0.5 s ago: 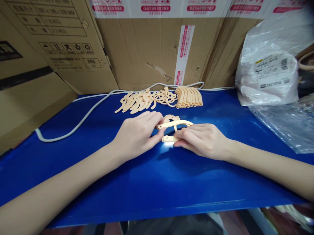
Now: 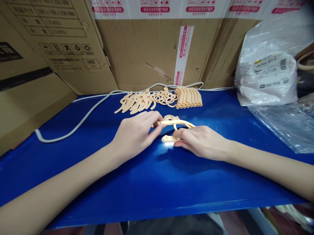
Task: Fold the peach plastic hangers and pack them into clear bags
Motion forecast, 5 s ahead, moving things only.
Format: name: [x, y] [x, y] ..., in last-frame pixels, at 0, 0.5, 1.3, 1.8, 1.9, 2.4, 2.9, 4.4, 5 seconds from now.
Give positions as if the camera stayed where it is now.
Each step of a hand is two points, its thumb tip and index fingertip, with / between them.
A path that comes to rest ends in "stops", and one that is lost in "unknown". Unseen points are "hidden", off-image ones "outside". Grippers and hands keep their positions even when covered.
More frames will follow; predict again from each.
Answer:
peach plastic folding hanger: [179, 123] [180, 124] [180, 123] [180, 119] [181, 116] [183, 114] stops
peach plastic hanger hook piece: [167, 117] [167, 117] [167, 117] [167, 117] [167, 117] [165, 121] [163, 121] [160, 121] [158, 119]
left hand: [163, 124]/[160, 125] [163, 125]/[162, 125] [164, 125]/[163, 125] [158, 120]/[160, 123] [155, 118]/[158, 121] [162, 126]/[165, 122] [158, 125]/[159, 124] [148, 117]/[155, 91] [154, 122]/[153, 124]
right hand: [176, 144]/[176, 142] [176, 149]/[174, 146] [174, 148]/[170, 142] [174, 145]/[169, 139] [174, 142]/[170, 137] [174, 136]/[171, 132] [174, 137]/[170, 132] [174, 135]/[170, 130] [173, 137]/[170, 132]

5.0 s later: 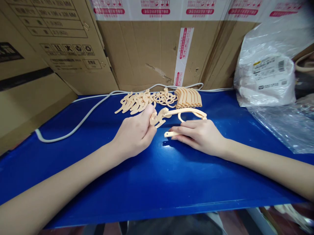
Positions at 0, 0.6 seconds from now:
peach plastic hanger hook piece: [159, 119] [163, 128]
left hand: [155, 122]/[153, 124] [172, 131]/[147, 140]

